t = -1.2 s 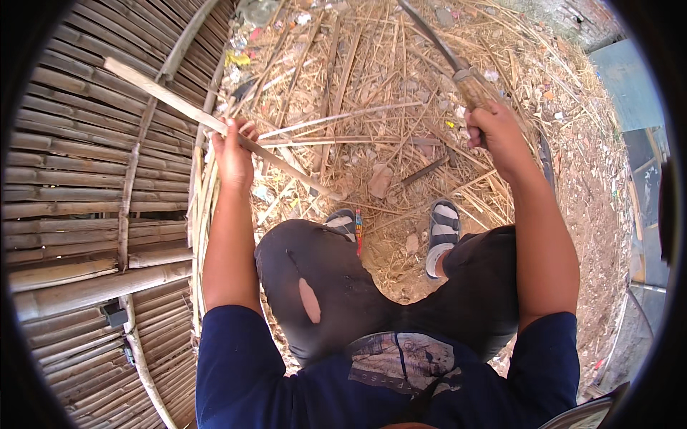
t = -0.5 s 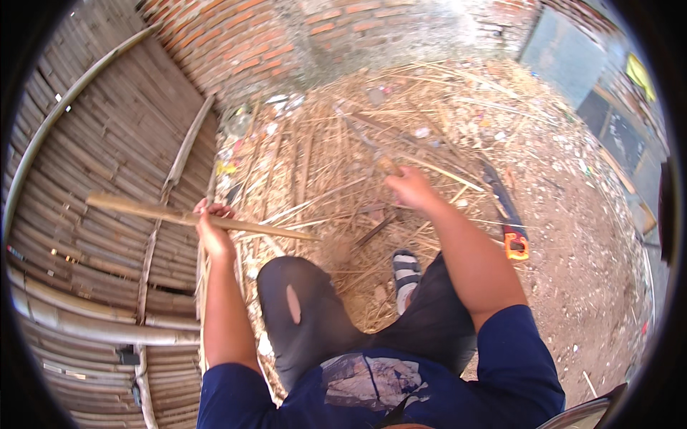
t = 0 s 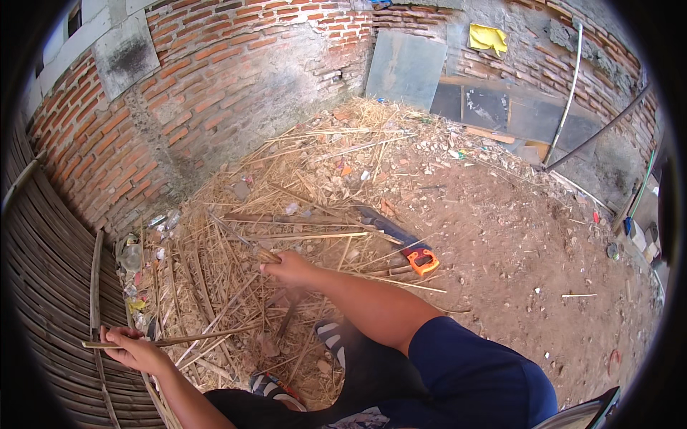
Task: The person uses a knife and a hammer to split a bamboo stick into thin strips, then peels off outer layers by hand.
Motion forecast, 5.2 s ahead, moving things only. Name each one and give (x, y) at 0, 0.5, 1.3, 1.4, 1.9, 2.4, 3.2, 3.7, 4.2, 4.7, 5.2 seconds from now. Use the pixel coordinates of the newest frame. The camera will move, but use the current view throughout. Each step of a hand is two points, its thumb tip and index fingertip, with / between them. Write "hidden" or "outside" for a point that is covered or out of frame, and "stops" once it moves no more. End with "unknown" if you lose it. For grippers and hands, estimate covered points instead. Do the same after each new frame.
long flat bamboo stick: (177, 340) (176, 345) (168, 353) stops
large knife with wooden handle: (247, 242) (235, 275) (238, 291) (236, 290) (217, 312) (201, 338) (214, 341) (229, 341) (238, 342) (248, 343) (259, 342)
left hand: (110, 331)/(106, 325) (96, 341)/(106, 323) (87, 355)/(109, 350) (89, 357)/(107, 356) (93, 350)/(107, 361) (81, 352)/(99, 355) (82, 357)/(98, 356) (82, 356)/(98, 356) (83, 357)/(97, 357) (89, 351)/(97, 360) (91, 351)/(97, 361)
right hand: (262, 268)/(271, 271) (250, 306)/(254, 308) (255, 323)/(258, 319) (255, 322)/(257, 317) (242, 352)/(243, 337) (245, 369)/(240, 350) (253, 364)/(250, 350) (261, 364)/(261, 351) (268, 363)/(268, 350) (276, 363)/(276, 352) (285, 362)/(288, 352)

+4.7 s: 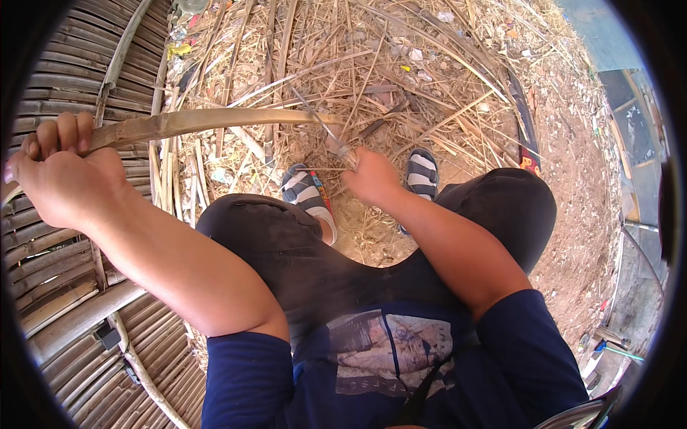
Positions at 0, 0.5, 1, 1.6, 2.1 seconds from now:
long flat bamboo stick: (193, 120) (193, 119) (192, 119) (188, 119) (154, 204)
large knife with wooden handle: (325, 128) (336, 131) (345, 136) (347, 136) (347, 122)
right hand: (349, 173)/(356, 156) (356, 174)/(364, 163) (361, 174)/(370, 165) (362, 173)/(371, 163) (357, 159)/(359, 157)

